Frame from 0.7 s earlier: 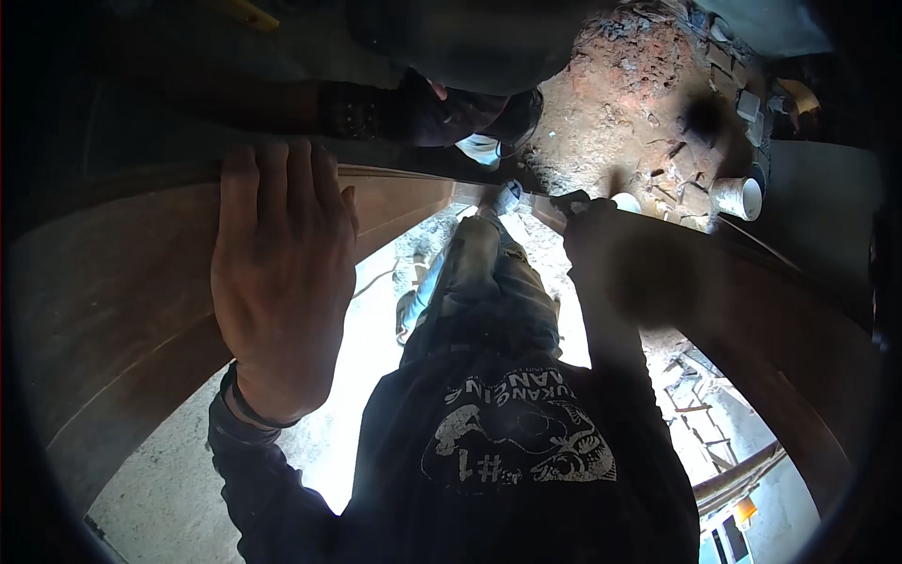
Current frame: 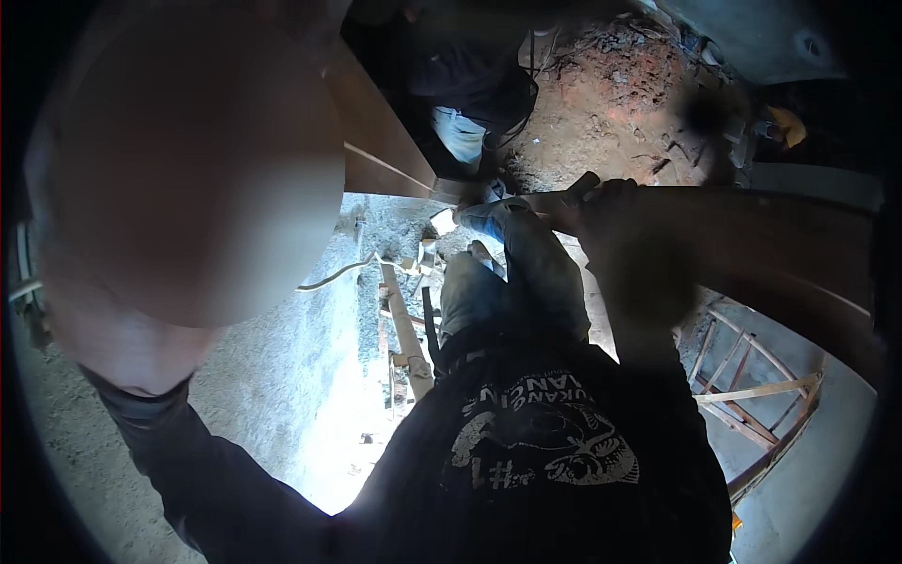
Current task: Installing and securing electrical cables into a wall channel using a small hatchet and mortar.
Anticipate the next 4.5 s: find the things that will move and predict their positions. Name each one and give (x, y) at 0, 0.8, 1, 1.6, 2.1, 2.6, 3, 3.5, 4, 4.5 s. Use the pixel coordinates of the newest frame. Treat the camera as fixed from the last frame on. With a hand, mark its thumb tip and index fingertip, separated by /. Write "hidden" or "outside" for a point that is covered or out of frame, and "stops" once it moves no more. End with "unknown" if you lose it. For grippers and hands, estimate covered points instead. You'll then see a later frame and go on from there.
small hatchet: (579, 190) (508, 204) (469, 211) hidden hidden hidden hidden hidden hidden hidden
right hand: (587, 207)/(594, 191) (538, 232)/(547, 221) (485, 218)/(488, 209) (478, 194)/(484, 193) (504, 241)/(506, 241) (532, 236)/(529, 233) (561, 310)/(570, 304) (557, 449)/(539, 464) (510, 395)/(497, 392) (502, 463)/(496, 459)

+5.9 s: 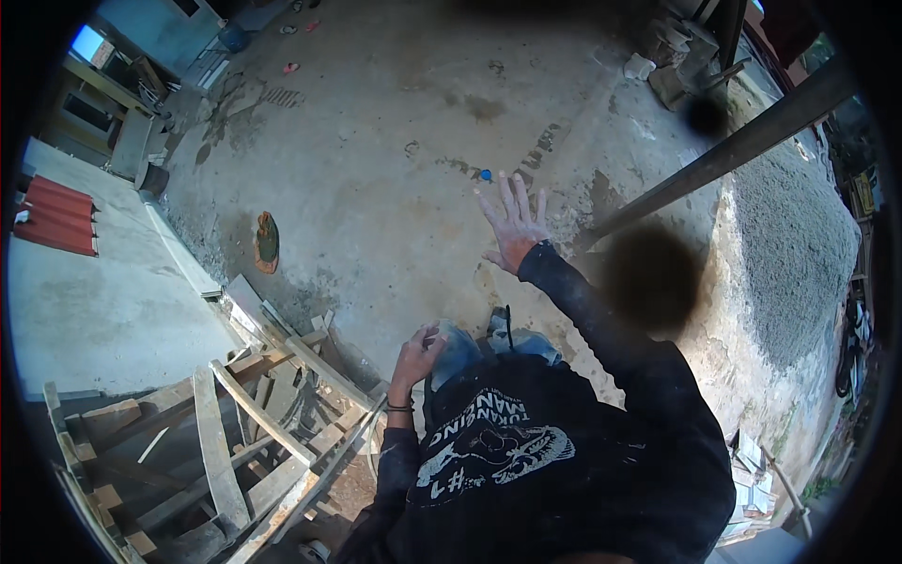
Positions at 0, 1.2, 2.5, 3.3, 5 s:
left hand: (445, 335)/(436, 320) (416, 46)/(421, 47) outside outside outside

